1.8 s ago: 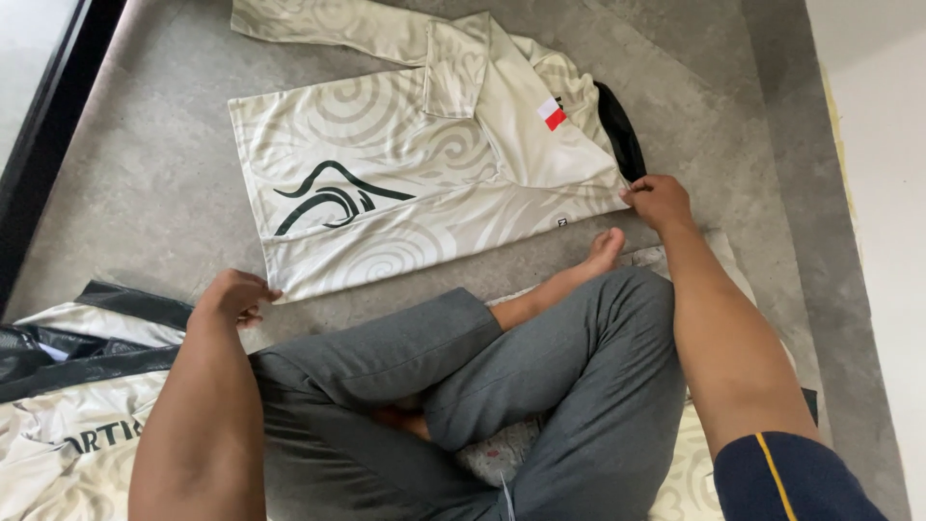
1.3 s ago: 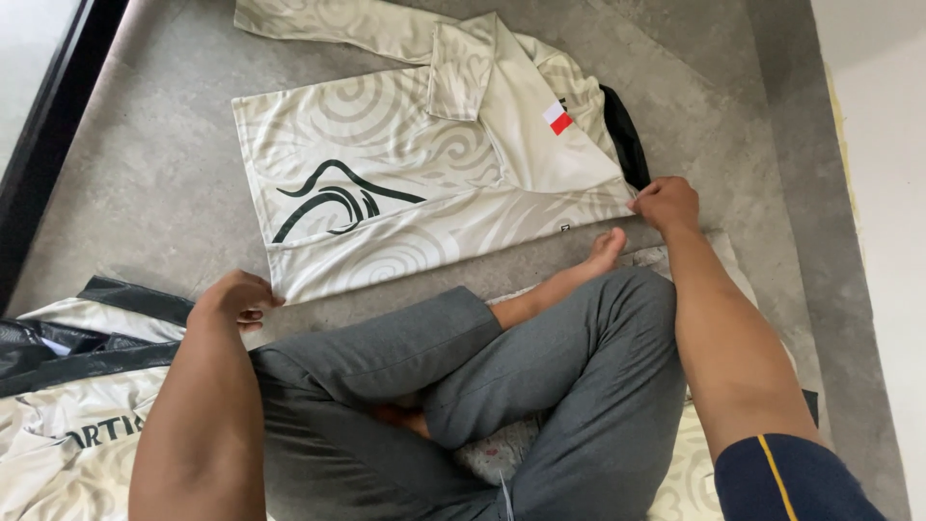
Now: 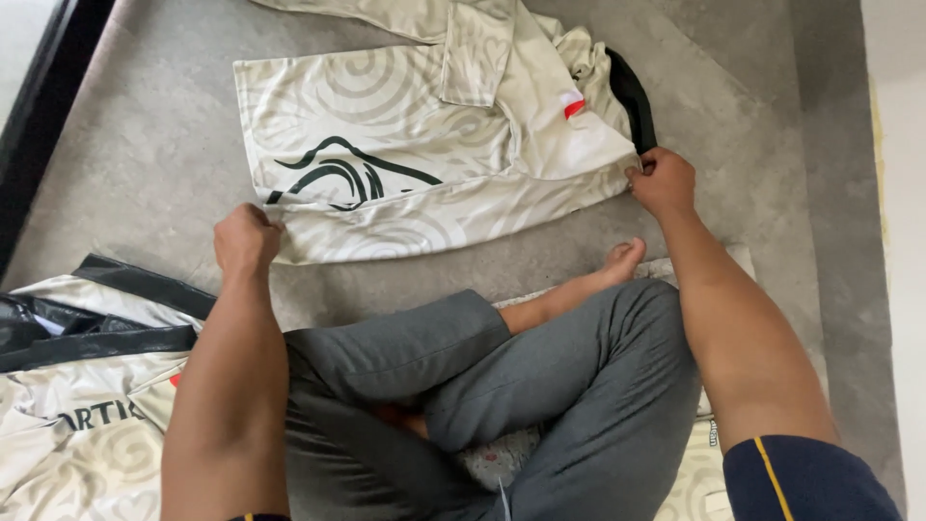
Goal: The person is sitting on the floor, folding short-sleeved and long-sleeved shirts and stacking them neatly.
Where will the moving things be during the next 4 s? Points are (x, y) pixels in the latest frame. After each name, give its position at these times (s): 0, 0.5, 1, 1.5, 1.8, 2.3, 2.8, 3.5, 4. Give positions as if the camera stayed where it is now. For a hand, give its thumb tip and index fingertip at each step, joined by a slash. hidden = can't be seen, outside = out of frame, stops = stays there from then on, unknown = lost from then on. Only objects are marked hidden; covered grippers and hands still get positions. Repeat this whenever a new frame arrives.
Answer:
left hand: (276, 230)/(268, 223) (283, 256)/(270, 250) (276, 260)/(260, 250) (292, 228)/(279, 206) (268, 220)/(271, 218) (269, 206)/(261, 201) (326, 218)/(319, 217) (282, 257)/(248, 246) (266, 272)/(260, 278)
right hand: (632, 172)/(643, 165) (643, 186)/(647, 184) (647, 202)/(650, 202) (625, 170)/(636, 162) (639, 162)/(643, 165) (632, 168)/(638, 166) (597, 184)/(593, 182) (638, 192)/(647, 185) (629, 191)/(640, 180)

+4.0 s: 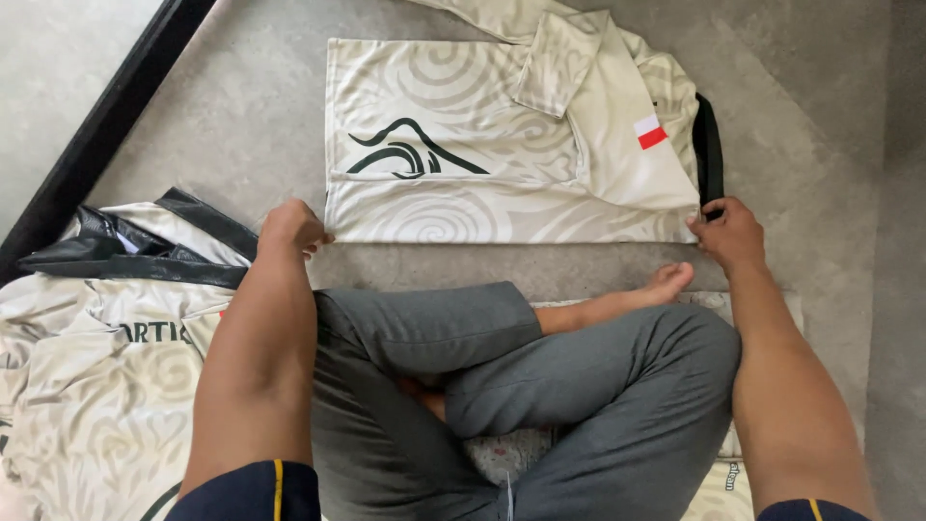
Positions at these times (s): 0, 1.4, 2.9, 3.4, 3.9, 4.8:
left hand: (326, 241)/(319, 245) (622, 167)/(642, 151) (410, 228)/(408, 215) (393, 229)/(385, 197) (368, 204)/(357, 198) (340, 210)/(322, 179)
right hand: (692, 225)/(705, 216) (669, 226)/(667, 210) (678, 212)/(675, 212) (682, 212)/(674, 218) (680, 215)/(673, 215) (686, 225)/(677, 224)

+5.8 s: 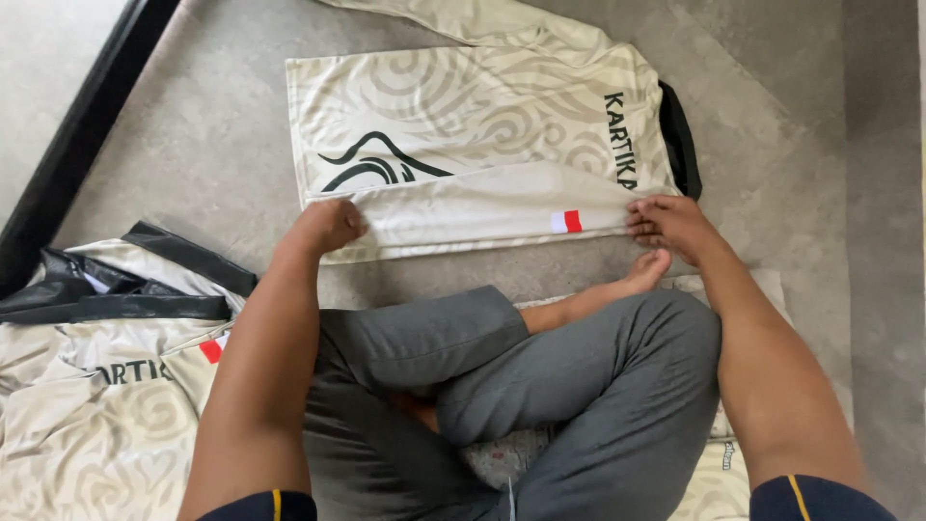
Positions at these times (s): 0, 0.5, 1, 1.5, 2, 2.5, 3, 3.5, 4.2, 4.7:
cream patterned long-sleeved shirt: (483, 148) (487, 150) (486, 150) (488, 159) (501, 177) (472, 165) (490, 163) stops
left hand: (362, 232)/(356, 226) (329, 236)/(307, 251) (334, 248)/(318, 257) (321, 254)/(310, 257) (322, 256)/(307, 259) (318, 125)/(291, 92) (293, 69)/(291, 67) (300, 65)/(297, 60) (298, 65)/(299, 70) (297, 62)/(295, 63)
right hand: (642, 205)/(632, 209) (706, 196)/(704, 209) (681, 214)/(708, 213) (691, 225)/(712, 221) (707, 235)/(725, 233) (675, 65)/(668, 46) (638, 30)/(637, 38) (654, 17)/(656, 15) (621, 61)/(609, 51) (649, 45)/(653, 35)

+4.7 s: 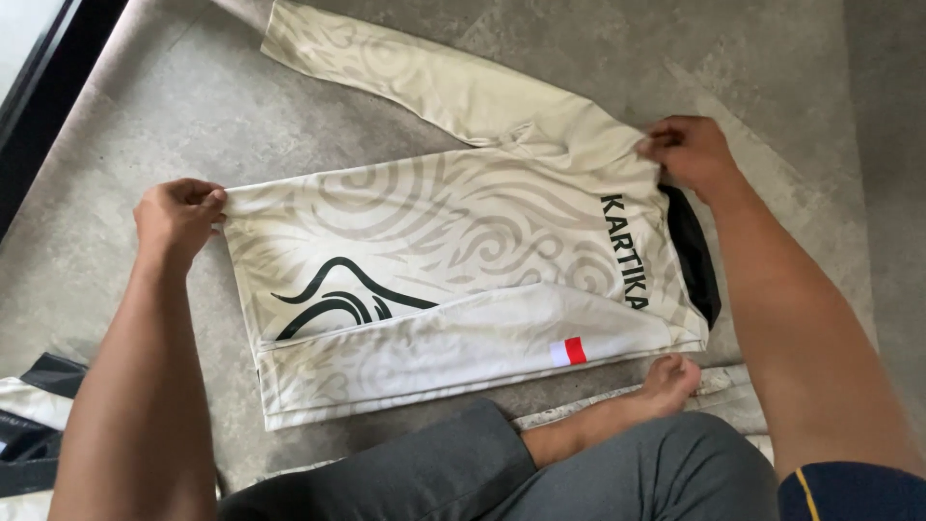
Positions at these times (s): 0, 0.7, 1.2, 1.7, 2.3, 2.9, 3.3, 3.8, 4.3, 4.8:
cream patterned long-sleeved shirt: (464, 271) (470, 294) (467, 316) (472, 325) (471, 317) (467, 326) stops
left hand: (220, 197)/(218, 195) (206, 289)/(215, 276) (300, 333)/(288, 298) (292, 320)/(288, 308) (307, 312)/(290, 299) (292, 317)/(272, 302) (242, 318)/(196, 302) (241, 339)/(236, 302) (234, 345)/(231, 308) (242, 331)/(240, 310)
right hand: (643, 154)/(647, 140) (682, 204)/(680, 188) (553, 210)/(584, 163) (604, 305)/(592, 286) (479, 257)/(474, 230) (592, 284)/(621, 239) (616, 247)/(630, 259) (642, 281)/(627, 252) (654, 236)/(645, 232) (642, 263)/(629, 233)

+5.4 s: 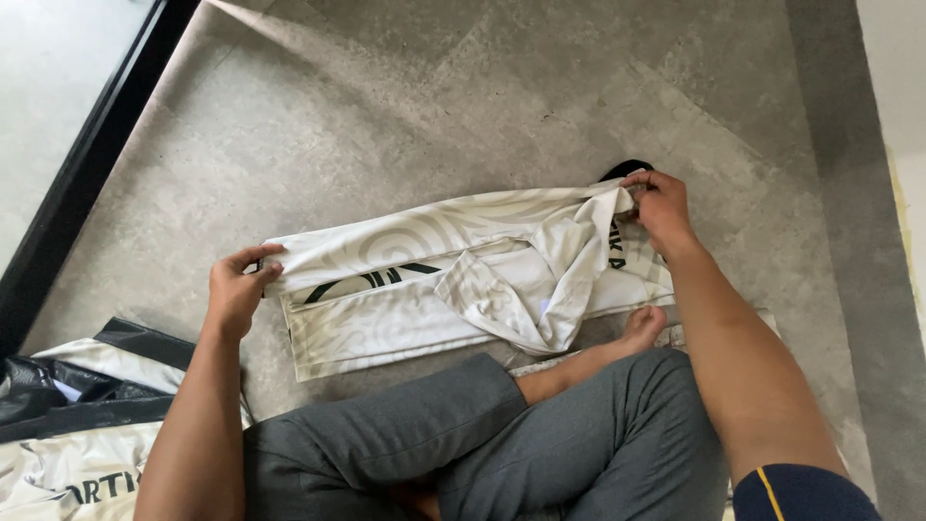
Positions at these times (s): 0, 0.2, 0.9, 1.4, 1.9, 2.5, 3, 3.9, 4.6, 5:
left hand: (279, 267)/(278, 247) (273, 266)/(272, 246) (283, 274)/(283, 255) (276, 263)/(272, 243) (281, 266)/(274, 242) (275, 262)/(270, 241) (301, 260)/(283, 226) (282, 247)/(271, 244) (362, 261)/(343, 211) (325, 245)/(323, 212)
right hand: (639, 198)/(622, 185) (640, 190)/(621, 175) (638, 192)/(623, 181) (621, 189)/(611, 177) (616, 181)/(615, 178) (625, 186)/(615, 175) (578, 193)/(583, 179) (627, 168)/(629, 168) (548, 223)/(547, 183) (641, 175)/(633, 155)

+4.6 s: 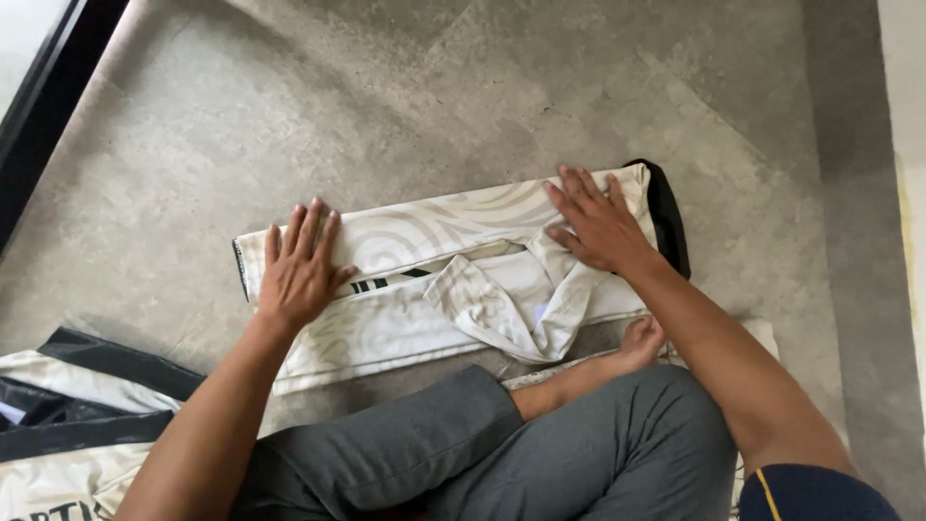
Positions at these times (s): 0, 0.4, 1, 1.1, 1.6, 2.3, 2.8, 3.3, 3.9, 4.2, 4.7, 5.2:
left hand: (354, 267)/(334, 213) (313, 248)/(312, 212) (310, 242)/(309, 213) (311, 242)/(310, 213) (320, 251)/(305, 222) (359, 283)/(348, 279) (387, 299)/(386, 278) (480, 341)/(483, 335) (323, 302)/(324, 289) (288, 303)/(290, 285) (308, 297)/(294, 256) (286, 282)/(279, 269)
right hand: (551, 230)/(551, 187) (646, 180)/(639, 160) (663, 167)/(658, 166) (661, 163)/(654, 156) (628, 180)/(631, 169) (533, 271)/(534, 248) (555, 243)/(554, 223) (598, 219)/(591, 204) (587, 241)/(584, 221) (593, 217)/(595, 221) (582, 239)/(593, 208) (604, 221)/(601, 206)

